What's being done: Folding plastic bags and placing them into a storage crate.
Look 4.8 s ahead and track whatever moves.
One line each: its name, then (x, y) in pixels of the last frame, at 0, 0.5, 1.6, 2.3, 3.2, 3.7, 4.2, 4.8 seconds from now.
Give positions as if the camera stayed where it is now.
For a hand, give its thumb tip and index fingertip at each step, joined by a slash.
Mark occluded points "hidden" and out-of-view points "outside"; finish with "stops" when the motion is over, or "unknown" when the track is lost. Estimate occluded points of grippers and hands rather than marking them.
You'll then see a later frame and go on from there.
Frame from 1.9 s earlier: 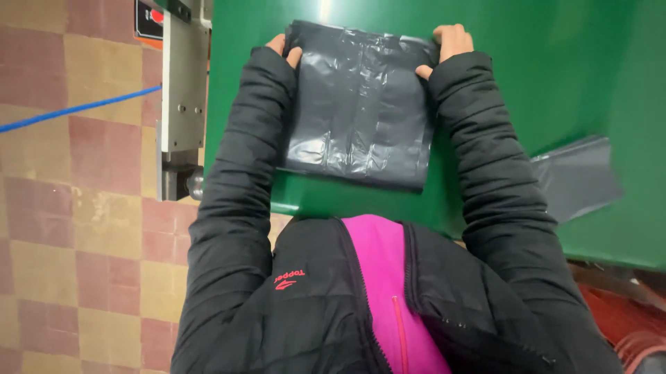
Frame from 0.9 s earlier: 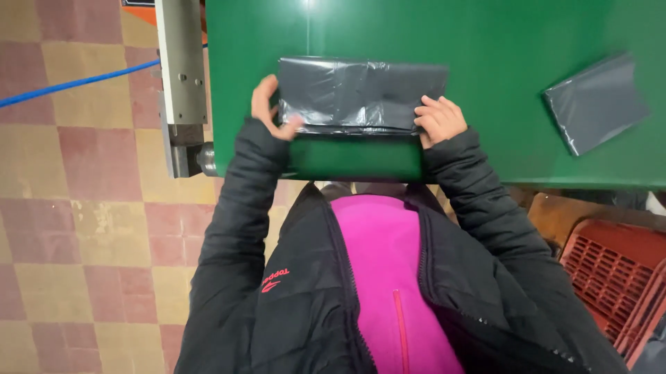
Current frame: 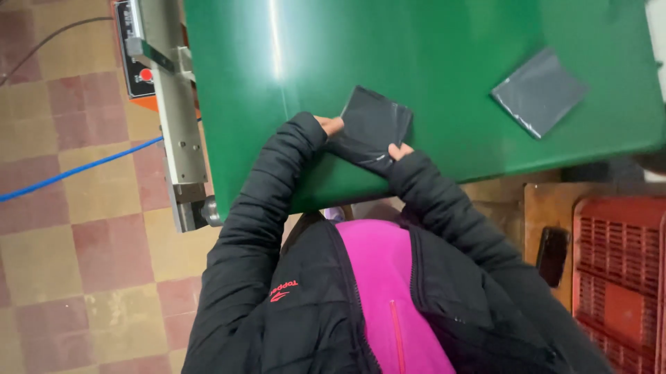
dark gray plastic bag: (371, 127) (378, 135) (523, 97) outside hidden hidden hidden hidden
dark gray plastic bag: (539, 92) (539, 92) (528, 87) outside hidden hidden hidden hidden
dark gray plastic bag: hidden hidden hidden hidden hidden outside (547, 76) (572, 57)
left hand: (340, 120)/(332, 136) (356, 123)/(341, 114) (515, 76)/(504, 57) outside (519, 195)/(499, 203) (421, 205)/(406, 195) (474, 168)/(490, 148) (514, 68)/(513, 66)
right hand: (386, 189)/(380, 176) (394, 158)/(398, 143) (538, 101)/(565, 95) outside (565, 211)/(575, 202) (529, 160)/(531, 161) (547, 161)/(543, 161) (592, 92)/(602, 78)

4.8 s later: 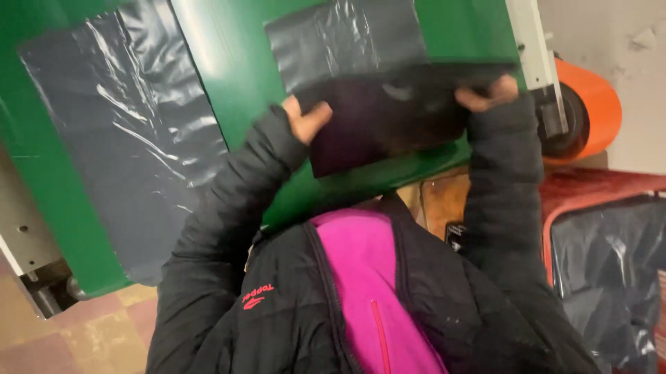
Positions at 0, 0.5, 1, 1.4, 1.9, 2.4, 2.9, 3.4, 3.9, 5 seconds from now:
dark gray plastic bag: (375, 93) (362, 56) (360, 60) (375, 89) (392, 98) (406, 97) (391, 84) stops
dark gray plastic bag: (130, 140) (130, 140) (130, 140) (130, 140) (130, 140) (130, 140) (130, 140) (200, 155) (215, 150) (215, 126)
left hand: (327, 106)/(333, 98) (288, 30)/(280, 24) (281, 70)/(322, 66) (298, 109)/(288, 95) (359, 155)/(359, 152) (370, 97)/(358, 99) (352, 163)/(343, 123) (178, 251)/(170, 235) (134, 224)/(126, 215) (106, 121)/(151, 109)

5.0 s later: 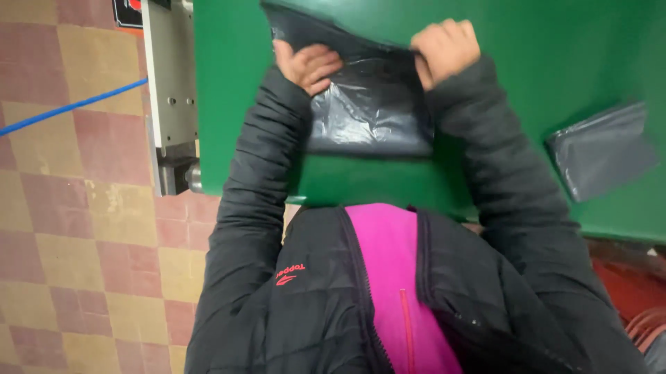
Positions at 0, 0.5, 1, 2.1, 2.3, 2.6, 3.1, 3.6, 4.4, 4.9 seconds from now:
dark gray plastic bag: (604, 151) (604, 151) (604, 151) hidden hidden (613, 165) outside outside hidden hidden
dark gray plastic bag: (364, 88) (353, 118) (384, 125) (579, 159) (586, 142) (602, 162) (635, 157) outside hidden hidden
left hand: (288, 43)/(326, 47) (294, 143)/(273, 105) (346, 173)/(341, 166) (564, 147)/(549, 128) (597, 111)/(586, 89) (623, 130)/(623, 104) (661, 171)/outside outside (591, 268)/(564, 264) (466, 240)/(446, 236)
right hand: (420, 57)/(416, 49) (412, 150)/(404, 144) (356, 184)/(346, 171) (597, 174)/(642, 172) (638, 155)/outside (644, 174)/outside outside outside outside (559, 192)/(547, 190)

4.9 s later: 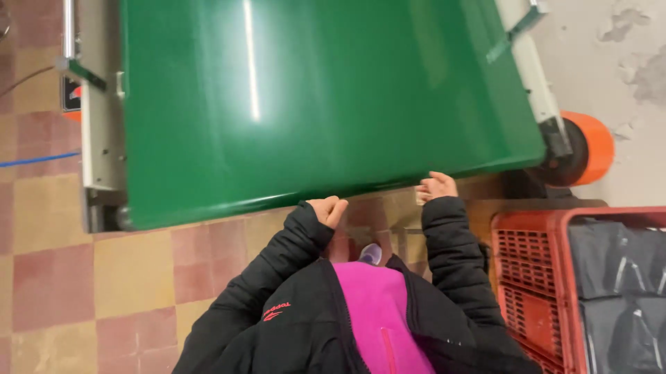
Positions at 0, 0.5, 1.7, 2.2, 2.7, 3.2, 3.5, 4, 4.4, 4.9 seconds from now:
dark gray plastic bag: hidden (383, 13) (433, 79) (421, 64) (412, 71) (423, 91) (421, 98) (431, 118) (431, 111) (425, 110)
dark gray plastic bag: hidden (220, 103) (220, 103) (220, 103) (220, 103) (220, 103) (220, 103) (220, 103) (220, 103) (260, 146)
left hand: (346, 202)/(336, 210) (340, 218)/(337, 191) (379, 88)/(380, 77) (367, 45)/(355, 40) (377, 63)/(378, 64) (353, 94)/(359, 91) (374, 149)/(373, 143) (403, 111)/(397, 116) (385, 128)/(373, 112) (227, 210)/(224, 194)
right hand: (433, 174)/(426, 177) (453, 177)/(450, 175) (487, 92)/(485, 78) (454, 39)/(466, 22) unknown

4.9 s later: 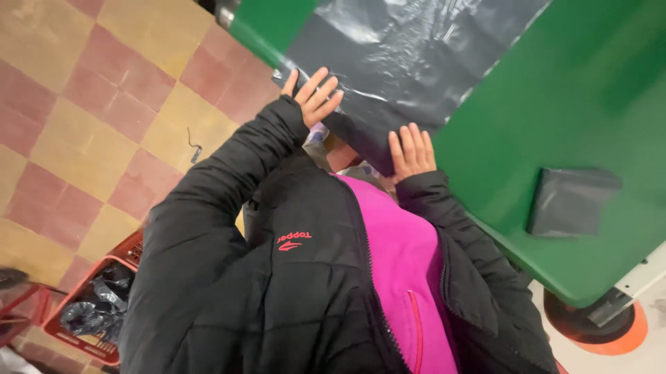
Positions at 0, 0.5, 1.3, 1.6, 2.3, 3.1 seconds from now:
dark gray plastic bag: (408, 62) (419, 73) (430, 47) (414, 58) (411, 63) (432, 95)
left hand: (326, 105)/(341, 91) (343, 52)/(355, 42) outside outside (349, 77)/(352, 68) (451, 67)/(443, 45)
right hand: (384, 162)/(393, 132) (474, 142)/(482, 133) outside (494, 56)/(495, 42) (399, 107)/(410, 74) (439, 128)/(433, 120)

